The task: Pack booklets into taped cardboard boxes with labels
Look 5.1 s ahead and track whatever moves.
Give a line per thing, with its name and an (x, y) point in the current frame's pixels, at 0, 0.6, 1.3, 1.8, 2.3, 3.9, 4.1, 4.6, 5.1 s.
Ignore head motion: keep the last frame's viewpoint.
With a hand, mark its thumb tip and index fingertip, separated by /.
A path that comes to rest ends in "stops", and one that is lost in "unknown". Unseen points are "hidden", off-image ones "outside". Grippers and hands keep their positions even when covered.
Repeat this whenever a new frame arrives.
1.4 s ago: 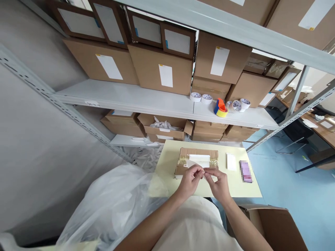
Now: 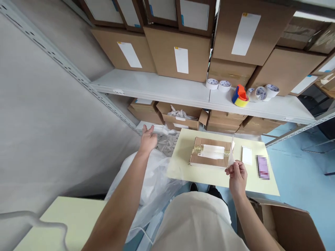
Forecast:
white adhesive label: (231, 153) (214, 157) (215, 161) (213, 151) (212, 151) (213, 152) (228, 158) (333, 237) outside
small taped cardboard box: (211, 153) (211, 153) (211, 153) (211, 153) (211, 153) (213, 151) (229, 156) outside outside
left hand: (161, 131)/(158, 129) (212, 162)/(208, 154) (204, 160)/(201, 152) (202, 149)/(199, 140) (200, 148)/(200, 142) (204, 144)/(197, 140) (218, 145)/(212, 140) (321, 207)/(311, 193) (334, 231)/(325, 221)
right hand: (235, 161)/(234, 165) (219, 164)/(214, 159) (227, 162)/(225, 162) (221, 152)/(221, 150) (221, 152)/(221, 151) unknown

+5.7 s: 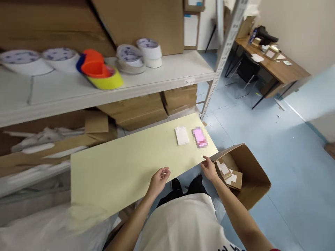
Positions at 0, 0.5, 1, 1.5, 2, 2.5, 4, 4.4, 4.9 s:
tan booklet with colorful logo: hidden hidden hidden hidden hidden hidden outside outside (114, 229)
left hand: (172, 170)/(170, 169) (158, 173)/(157, 173) (134, 188)/(134, 184) outside outside unknown
right hand: (202, 163)/(203, 156) (193, 147)/(197, 141) (151, 162)/(148, 156) outside outside outside outside outside (125, 223)/(128, 213)

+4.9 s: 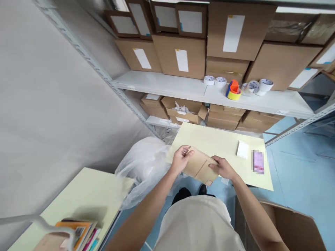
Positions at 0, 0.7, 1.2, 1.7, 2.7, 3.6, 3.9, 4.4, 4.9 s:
tan booklet with colorful logo: (200, 166) (210, 146) (205, 142) (205, 141) (199, 141) (202, 139) (203, 143) (212, 144) (215, 140)
left hand: (193, 150)/(191, 149) (200, 150)/(199, 144) (193, 137)/(197, 139) (194, 147)/(196, 148) (190, 143)/(200, 148) (189, 149)/(193, 147) (189, 152)/(193, 151) (200, 150)/(203, 151) (205, 145)/(205, 144)
right hand: (209, 167)/(209, 164) (219, 149)/(218, 146) (212, 147)/(212, 144) (217, 138)/(217, 145) (208, 134)/(212, 134) (216, 128)/(215, 128) (217, 131)/(216, 131) (220, 132)/(219, 130) (218, 127)/(218, 129)

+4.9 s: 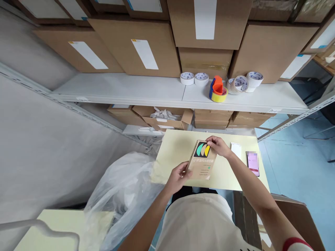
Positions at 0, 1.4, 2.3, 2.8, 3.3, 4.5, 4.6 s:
tan booklet with colorful logo: (202, 160) (173, 148) (173, 144) (171, 141) stops
orange and blue tape dispenser: (218, 90) (218, 90) (218, 90) (218, 90) (217, 89) (222, 156) (222, 157)
left hand: (190, 170)/(192, 163) (164, 156)/(166, 150) (165, 152)/(163, 147) (181, 132)/(183, 129) (215, 87)/(214, 88) (218, 157)/(217, 156) (218, 158)/(217, 157)
right hand: (205, 143)/(205, 142) (176, 154)/(179, 149) (178, 151)/(186, 146) (211, 130)/(216, 126) (219, 95)/(221, 89) (226, 165)/(227, 160) (226, 165)/(228, 160)

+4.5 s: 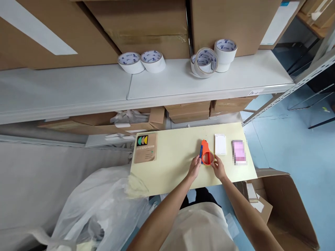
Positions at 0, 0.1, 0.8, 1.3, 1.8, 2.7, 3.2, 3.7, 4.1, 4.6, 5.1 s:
white foam wrapping sheet: hidden hidden hidden hidden (86, 245) outside outside outside outside (127, 216) (158, 171)
left hand: (200, 157)/(200, 154) (200, 157)/(201, 155) (174, 189)/(173, 183) outside outside outside outside outside outside (100, 238)/(112, 229) (116, 184)/(118, 185)
right hand: (211, 162)/(213, 154) (212, 162)/(213, 155) (192, 180)/(188, 174) (133, 242)/(126, 245) (101, 240)/(104, 239) outside outside outside (97, 235)/(97, 220) (130, 183)/(144, 163) (190, 171)/(194, 170)

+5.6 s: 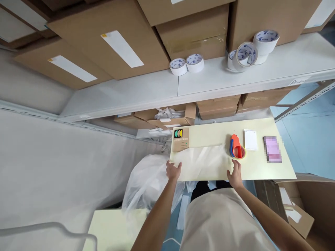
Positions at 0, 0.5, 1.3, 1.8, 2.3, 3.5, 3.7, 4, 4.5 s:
tan booklet with colorful logo: (181, 139) (181, 139) (178, 139) (187, 138) (214, 159) (205, 165) stops
left hand: (180, 162)/(169, 160) (191, 174)/(188, 163) (176, 146)/(176, 144) (183, 149)/(184, 145) (207, 168)/(208, 161) unknown
right hand: (227, 170)/(230, 161) (222, 169)/(218, 159) (185, 145)/(187, 140) (195, 144)/(199, 140) (222, 167)/(222, 161) (206, 165)/(206, 165) (200, 166)/(199, 165) (199, 172)/(197, 164) (211, 166)/(214, 159)

